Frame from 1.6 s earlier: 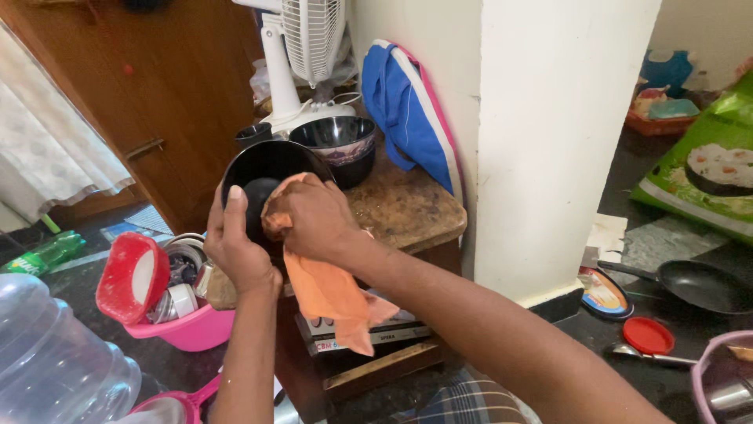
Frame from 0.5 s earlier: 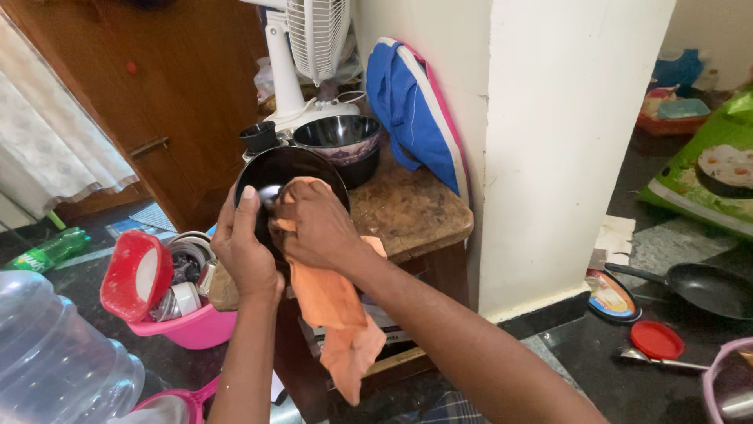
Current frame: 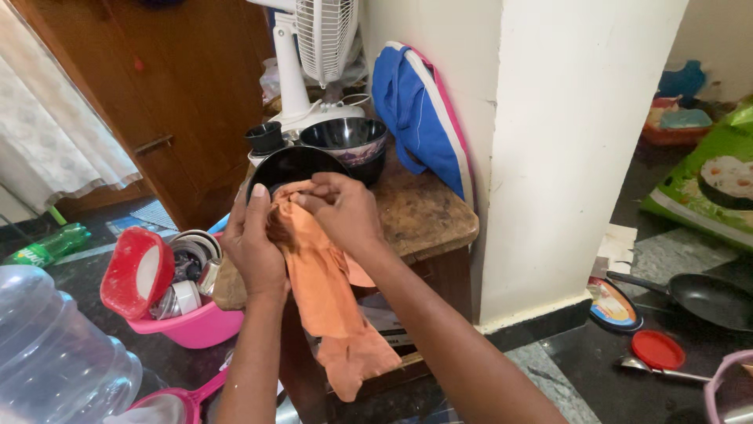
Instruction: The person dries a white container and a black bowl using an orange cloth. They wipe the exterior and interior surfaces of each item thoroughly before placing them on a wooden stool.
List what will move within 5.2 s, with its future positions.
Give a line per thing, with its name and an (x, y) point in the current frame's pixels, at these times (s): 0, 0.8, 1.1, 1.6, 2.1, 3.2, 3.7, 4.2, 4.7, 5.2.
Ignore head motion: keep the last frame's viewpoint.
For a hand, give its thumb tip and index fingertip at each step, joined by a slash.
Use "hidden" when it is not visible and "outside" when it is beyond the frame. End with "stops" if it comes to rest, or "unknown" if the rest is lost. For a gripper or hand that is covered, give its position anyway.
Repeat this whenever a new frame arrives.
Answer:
black bowl with floral exterior: (296, 186) (298, 195) (296, 197) (298, 202) (301, 198) (299, 190) (299, 198) (308, 190) (312, 188) (285, 192)
orange cloth: (325, 283) (359, 299) (359, 295) (359, 305) (348, 309) (360, 285) (369, 280) (336, 298) (324, 297) (336, 319)
left hand: (257, 192)/(258, 174) (255, 196)/(263, 181) (257, 197)/(263, 184) (260, 200)/(267, 187) (258, 198)/(268, 190) (262, 191)/(266, 175) (261, 195)/(265, 179) (268, 198)/(269, 175) (245, 194)/(270, 175) (239, 197)/(265, 174)
right hand: (296, 194)/(303, 179) (297, 233)/(276, 216) (296, 231)/(281, 212) (294, 239)/(280, 223) (298, 237)/(274, 225) (305, 221)/(296, 208) (317, 220)/(303, 210) (278, 227)/(277, 196) (295, 218)/(283, 194) (278, 236)/(269, 227)

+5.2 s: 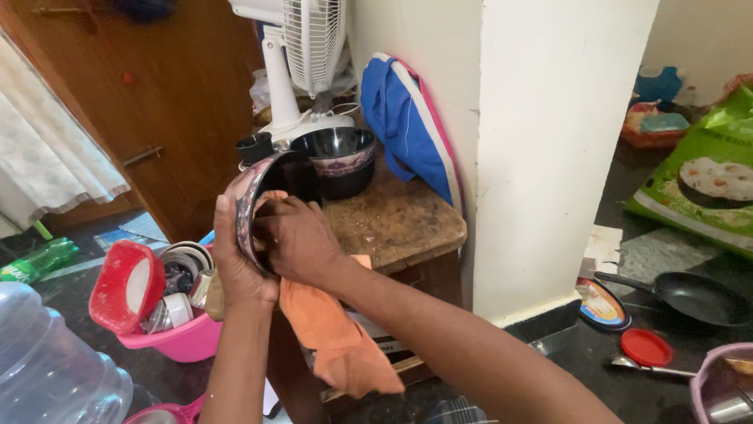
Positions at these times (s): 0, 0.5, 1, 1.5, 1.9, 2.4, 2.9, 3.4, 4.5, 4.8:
black bowl with floral exterior: (273, 198) (247, 184) (245, 190) (233, 181) (231, 186) (222, 199) (253, 197) (231, 186) (267, 164) (266, 168)
orange cloth: (327, 323) (274, 314) (276, 318) (279, 325) (285, 316) (307, 278) (278, 294) (276, 308) (282, 303) (301, 306)
left hand: (227, 203)/(252, 180) (237, 204)/(209, 180) (229, 211)/(203, 186) (222, 205)/(191, 177) (212, 197)/(180, 178) (178, 191)/(191, 176) (207, 202)/(223, 191) (195, 193)/(208, 196) (255, 179)/(216, 160) (273, 179)/(226, 164)
right hand: (267, 242)/(258, 233) (238, 215)/(227, 207) (230, 220)/(213, 210) (211, 213)/(201, 206) (240, 224)/(231, 213) (303, 191)/(295, 186) (233, 214)/(224, 190) (244, 285)/(219, 240) (235, 217)/(220, 195) (249, 219)/(239, 204)

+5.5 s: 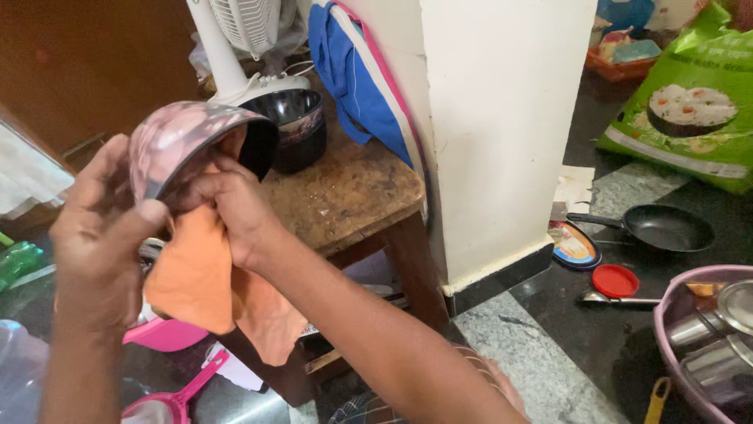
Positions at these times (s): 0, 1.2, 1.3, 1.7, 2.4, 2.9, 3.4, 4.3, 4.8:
black bowl with floral exterior: (202, 146) (141, 208) (142, 203) (127, 217) (63, 189) (56, 198) (163, 179) (170, 164) (92, 184)
orange cloth: (212, 271) (241, 254) (258, 246) (212, 234) (183, 244) (189, 225) (253, 241) (240, 247) (191, 256)
left hand: (162, 216)/(112, 146) (66, 184)/(100, 164) (62, 181)/(104, 165) (117, 211)/(105, 165) (30, 234)/(29, 191) outside/(22, 189) (124, 213)/(159, 203) (160, 181)/(177, 197) (56, 190)/(122, 169)
right hand: (185, 203)/(175, 176) (216, 181)/(203, 158) (219, 150)/(217, 115) (131, 151)/(149, 96) (141, 156)/(171, 131) (202, 167)/(222, 161) (227, 123)/(185, 129) (215, 150)/(204, 149) (118, 196)/(141, 134)

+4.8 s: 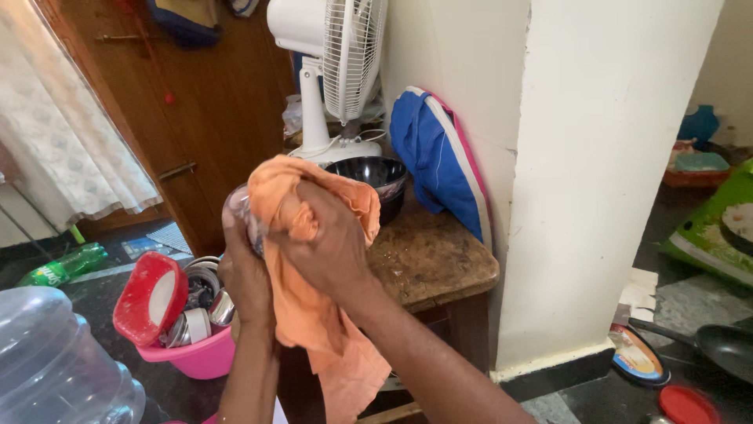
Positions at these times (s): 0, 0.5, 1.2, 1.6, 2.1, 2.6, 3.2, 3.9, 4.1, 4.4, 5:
black bowl with floral exterior: (245, 214) (241, 217) (234, 221) (264, 213) (267, 226) (251, 226) (264, 244) (277, 263) (281, 272) (275, 268) (261, 259)
orange cloth: (308, 289) (278, 255) (288, 228) (322, 223) (346, 227) (306, 282) (255, 296) (349, 262) (328, 274) (268, 294) (309, 264)
left hand: (224, 216)/(264, 205) (222, 212)/(263, 234) (205, 211)/(247, 227) (207, 214)/(240, 245) (198, 228)/(222, 276) (227, 188)/(240, 229) (209, 221)/(242, 268) (198, 242)/(243, 277) (249, 228)/(257, 263) (244, 205)/(255, 259) (208, 232)/(237, 281)
right hand: (269, 229)/(295, 183) (231, 222)/(267, 186) (233, 167)/(252, 161) (247, 142)/(273, 157) (287, 151)/(288, 166) (260, 171)/(276, 175) (255, 210)/(288, 183) (305, 189)/(300, 192) (279, 180)/(296, 193) (246, 230)/(288, 194) (298, 177)/(301, 178)

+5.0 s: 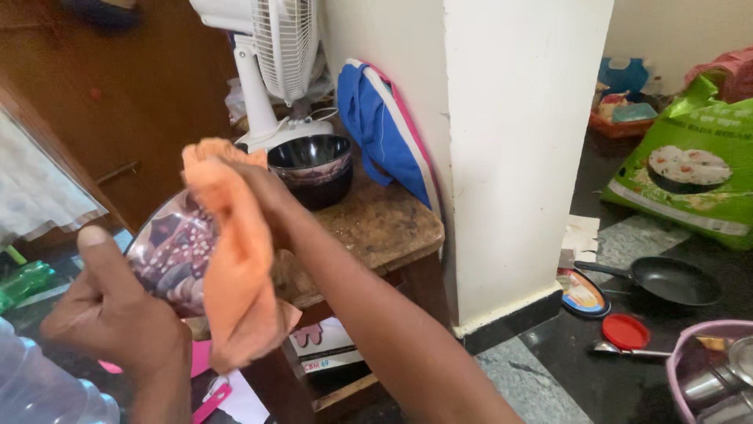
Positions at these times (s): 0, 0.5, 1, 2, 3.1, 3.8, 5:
black bowl with floral exterior: (174, 253) (205, 297) (204, 292) (201, 282) hidden (175, 264) hidden
orange cloth: (238, 253) (229, 265) (207, 295) (252, 257) (156, 285) (258, 242) (227, 266)
left hand: (100, 231)/(150, 280) (150, 222)/(161, 268) (120, 221)/(162, 274) (167, 226)/(170, 278) (147, 247)/(161, 275) (110, 242)/(127, 303) (115, 222)/(147, 272)
right hand: (208, 162)/(218, 163) (169, 176)/(198, 169) (149, 229)/(183, 196) (195, 191)/(196, 178) (131, 213)/(153, 185) (227, 195)/(189, 184) (167, 235)/(174, 193)

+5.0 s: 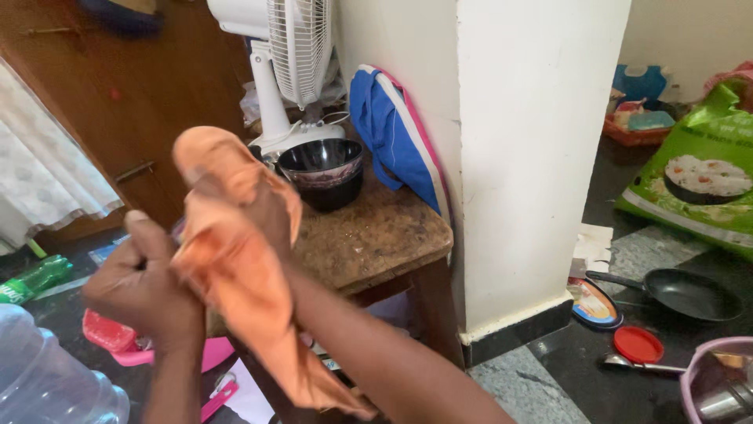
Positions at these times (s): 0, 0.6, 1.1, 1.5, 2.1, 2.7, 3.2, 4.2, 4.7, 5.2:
black bowl with floral exterior: hidden hidden (217, 272) (205, 245) (194, 234) (172, 229) (152, 225) (184, 238) (183, 238) (183, 259)
orange cloth: (241, 259) (187, 286) (254, 241) (302, 231) (308, 267) (199, 286) (264, 294) (301, 294) (286, 288) (249, 275)
left hand: (138, 213)/(165, 262) (128, 216)/(167, 264) (173, 207)/(182, 259) (111, 204)/(151, 264) (75, 220)/(137, 248) (117, 228)/(156, 234) (87, 203)/(119, 198) (123, 215)/(147, 210) (112, 211)/(146, 203) (120, 215)/(160, 215)
right hand: (186, 227)/(193, 187) (182, 235)/(195, 190) (201, 172)/(210, 157) (246, 178)/(245, 155) (258, 199)/(240, 198) (184, 257)/(199, 214) (222, 228)/(228, 209) (228, 195)/(244, 176) (250, 200)/(255, 197) (161, 228)/(182, 200)

